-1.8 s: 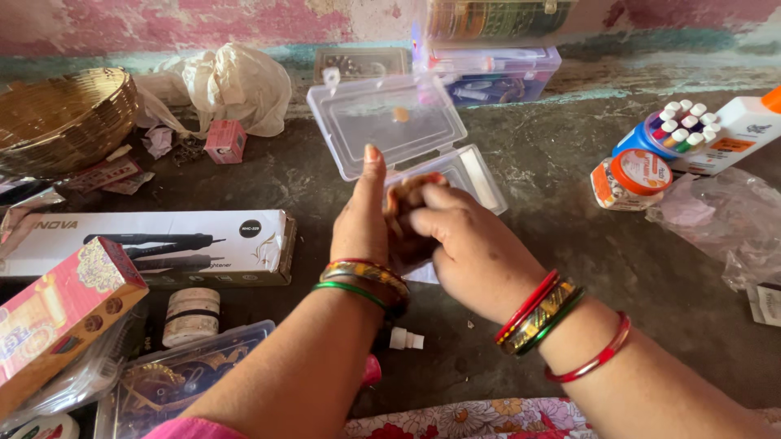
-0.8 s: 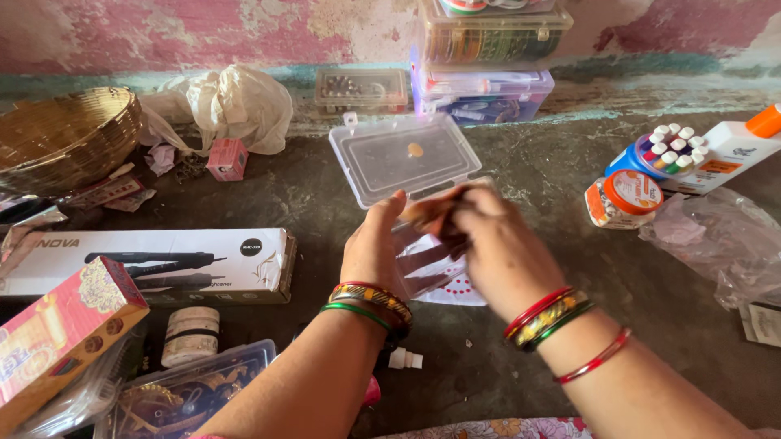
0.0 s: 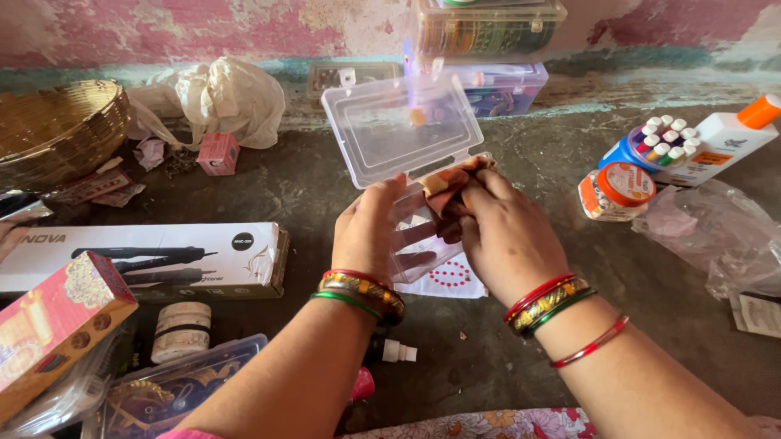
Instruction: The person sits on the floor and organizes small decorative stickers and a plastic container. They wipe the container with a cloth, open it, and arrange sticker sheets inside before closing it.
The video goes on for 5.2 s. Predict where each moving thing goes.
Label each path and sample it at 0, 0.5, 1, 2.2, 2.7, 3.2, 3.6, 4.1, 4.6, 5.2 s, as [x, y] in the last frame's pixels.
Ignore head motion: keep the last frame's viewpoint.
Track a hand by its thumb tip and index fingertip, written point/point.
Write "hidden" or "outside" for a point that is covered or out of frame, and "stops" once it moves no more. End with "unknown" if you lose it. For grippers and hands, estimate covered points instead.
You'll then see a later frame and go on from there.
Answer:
clear plastic hinged container: [412, 168] [388, 167] [429, 203] [400, 171] [409, 159] [487, 153] [406, 97] [463, 133] [402, 113] [509, 158]
orange and red patterned cloth: [449, 193] [399, 209] [455, 234] [477, 131] [402, 167] [603, 90] [485, 150] [539, 116] [489, 155] [610, 124]
left hand: [394, 178]/[409, 184] [363, 157]/[370, 182] [443, 274]/[422, 221] [457, 207]/[462, 201] [333, 157]/[383, 143] [504, 218]/[485, 196] [397, 141]/[427, 139] [443, 171]/[475, 197] [412, 148]/[440, 132] [488, 199]/[496, 241]
right hand: [466, 221]/[466, 204] [444, 247]/[408, 227] [495, 245]/[466, 232] [480, 164]/[501, 101] [440, 232]/[418, 160] [564, 133]/[550, 100] [461, 198]/[455, 143] [524, 139]/[482, 137] [459, 178]/[426, 184] [557, 113]/[539, 107]

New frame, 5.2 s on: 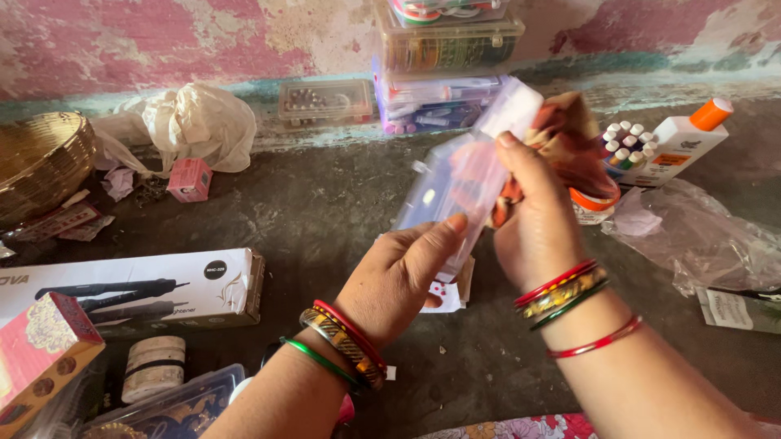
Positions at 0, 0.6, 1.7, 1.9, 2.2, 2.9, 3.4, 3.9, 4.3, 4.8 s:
clear plastic hinged container: [470, 183] [432, 196] [405, 253] [420, 251] [427, 253] [428, 254] [373, 206] [368, 204] [377, 181] [379, 185]
orange and red patterned cloth: [561, 146] [543, 184] [365, 213] [361, 207] [418, 197] [464, 196] [401, 232] [361, 265] [394, 224] [365, 293]
left hand: [452, 226]/[466, 263] [386, 201]/[317, 223] [395, 229]/[401, 177] [387, 220]/[396, 189] [391, 241]/[410, 198] [394, 273]/[405, 166] [355, 235]/[341, 170] [331, 204]/[346, 211] [328, 185]/[350, 195] [335, 191]/[357, 206]
right hand: [511, 138]/[495, 131] [490, 178]/[485, 164] [402, 237]/[367, 205] [407, 234]/[374, 205] [444, 212]/[440, 158] [476, 200]/[460, 155] [429, 245]/[386, 223] [366, 294]/[355, 280] [408, 251]/[407, 205] [380, 313]/[363, 304]

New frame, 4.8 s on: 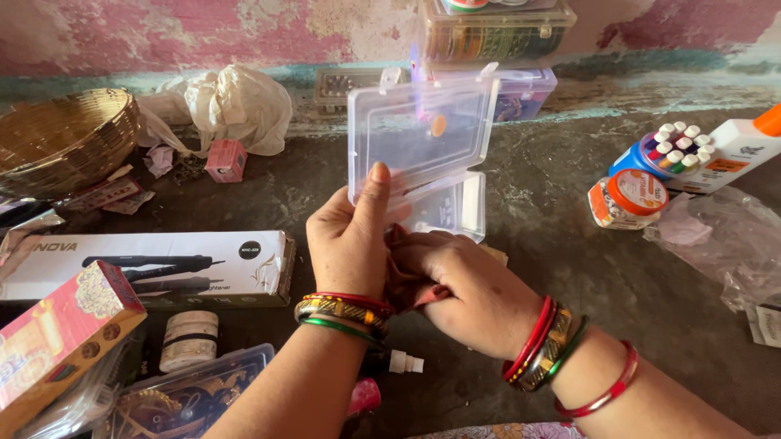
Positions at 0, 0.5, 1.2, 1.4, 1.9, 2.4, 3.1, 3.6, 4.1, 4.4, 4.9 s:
clear plastic hinged container: [425, 168] [403, 171] [432, 204] [444, 197] [470, 135] [500, 168] [397, 154] [517, 186] [452, 151] [554, 186] [522, 154]
orange and red patterned cloth: [405, 274] [432, 254] [490, 210] [522, 160] [502, 147] [538, 138] [416, 177] [457, 163] [502, 147] [575, 193] [592, 131]
left hand: [381, 172]/[400, 189] [351, 164]/[380, 177] [486, 211]/[443, 185] [486, 199]/[431, 191] [433, 154]/[432, 199] [474, 182]/[469, 221] [395, 155]/[395, 128] [531, 185]/[531, 147] [469, 142]/[483, 134] [534, 212]/[552, 205] [550, 168]/[530, 208]
right hand: [420, 295]/[403, 285] [444, 273]/[435, 267] [495, 207]/[472, 174] [544, 158]/[541, 121] [495, 187]/[481, 154] [538, 154]/[505, 141] [446, 216]/[432, 151] [569, 141]/[519, 140] [505, 178]/[476, 142] [687, 93]/[621, 112] [597, 138]/[584, 115]

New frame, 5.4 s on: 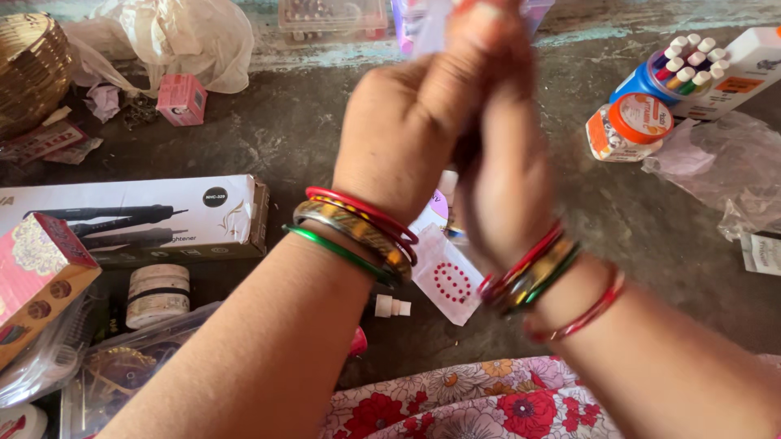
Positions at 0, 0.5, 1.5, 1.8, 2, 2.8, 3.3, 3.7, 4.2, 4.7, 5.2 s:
clear plastic hinged container: [433, 30] [506, 98] [405, 81] [396, 68] [399, 71] [461, 71] [400, 74] [424, 66] [426, 58] [429, 60] [433, 60]
orange and red patterned cloth: [488, 24] [562, 161] [542, 69] [437, 94] [438, 83] [416, 114] [441, 118] [403, 133] [457, 103] [413, 133] [400, 94]
left hand: [480, 46]/[486, 95] [496, 139]/[460, 107] [384, 82]/[366, 102] [388, 73]/[381, 81] [344, 53]/[369, 74] [396, 52]/[401, 71] [325, 33]/[350, 66] [348, 38]/[371, 90] [387, 31]/[398, 70] [368, 38]/[382, 84] [381, 51]/[366, 61]
right hand: [534, 51]/[482, 29] [584, 49]/[577, 40] [528, 38]/[535, 31] [438, 142]/[428, 83] [445, 126]/[450, 65] [396, 162]/[384, 128] [441, 143]/[424, 129] [384, 191]/[366, 149] [451, 112]/[453, 76] [411, 158]/[391, 112] [400, 162]/[387, 138]

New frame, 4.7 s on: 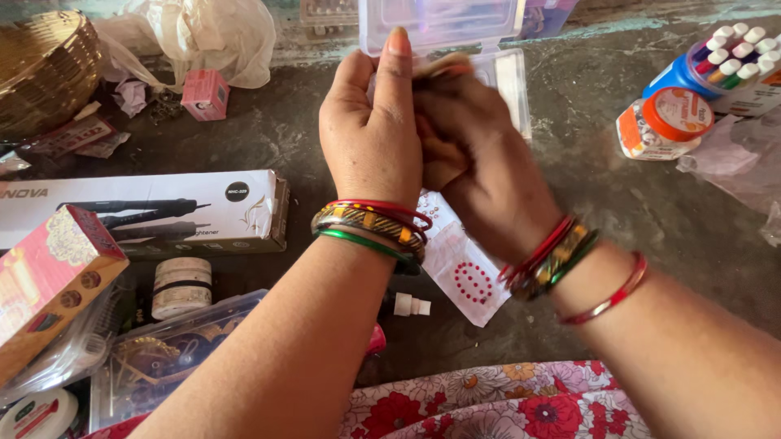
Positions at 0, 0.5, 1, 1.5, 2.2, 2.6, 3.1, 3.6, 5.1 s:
clear plastic hinged container: [454, 55] [458, 55] [458, 65] [471, 63] [494, 68] [475, 84] [504, 76] [514, 112] [432, 73]
orange and red patterned cloth: [437, 128] [424, 89] [493, 91] [450, 72] [440, 141] [482, 139] [443, 156] [489, 177] [496, 137]
left hand: [394, 33]/[406, 79] [406, 46]/[390, 56] [423, 56]/[425, 59] [417, 52]/[419, 50] [410, 61]/[411, 56] [392, 73]/[388, 64] [412, 72]/[416, 72] [475, 75]/[440, 49] [364, 70]/[364, 73]
right hand: [434, 153]/[415, 106] [423, 157]/[410, 133] [487, 110]/[498, 42] [459, 156]/[416, 94] [447, 162]/[413, 111] [477, 145]/[457, 136] [456, 164]/[418, 123] [483, 129]/[487, 116] [502, 140]/[473, 132]

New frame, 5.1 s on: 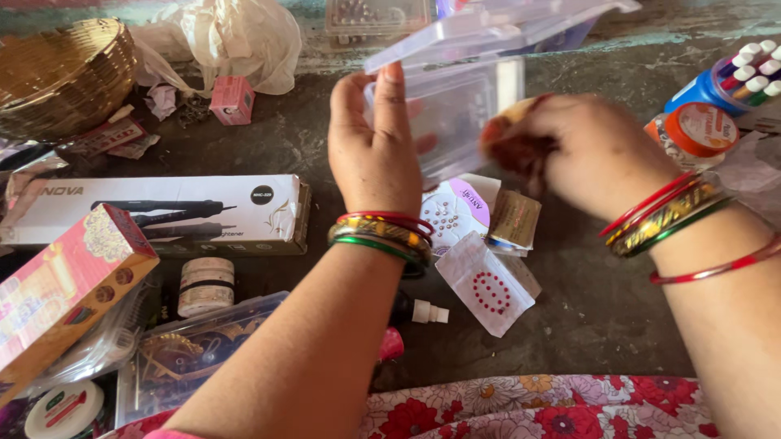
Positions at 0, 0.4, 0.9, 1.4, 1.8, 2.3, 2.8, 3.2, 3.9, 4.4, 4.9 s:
clear plastic hinged container: [458, 79] [528, 121] [478, 110] [500, 84] [492, 108] [479, 92] [522, 137] [447, 80] [484, 107] [489, 99] [520, 75]
orange and red patterned cloth: [519, 144] [644, 66] [549, 61] [408, 89] [571, 60] [439, 96] [589, 52] [558, 89] [596, 120] [601, 103] [619, 85]
left hand: [390, 75]/[389, 78] [468, 107]/[462, 68] [430, 73]/[419, 63] [379, 62]/[415, 39] [450, 67]/[437, 56] [433, 93]/[413, 60] [476, 108]/[477, 64] [356, 75]/[363, 70] [393, 77]/[404, 70] [431, 112]/[366, 28] [447, 134]/[422, 53]
right hand: [525, 147]/[495, 139] [610, 10]/outside [566, 91]/[543, 45] [451, 152]/[425, 109] [569, 64]/[555, 48] [463, 142]/[437, 77] [611, 35]/[592, 32] [576, 36]/[558, 45] [597, 68]/[571, 49] [590, 86]/[596, 62] [615, 70]/[567, 72]

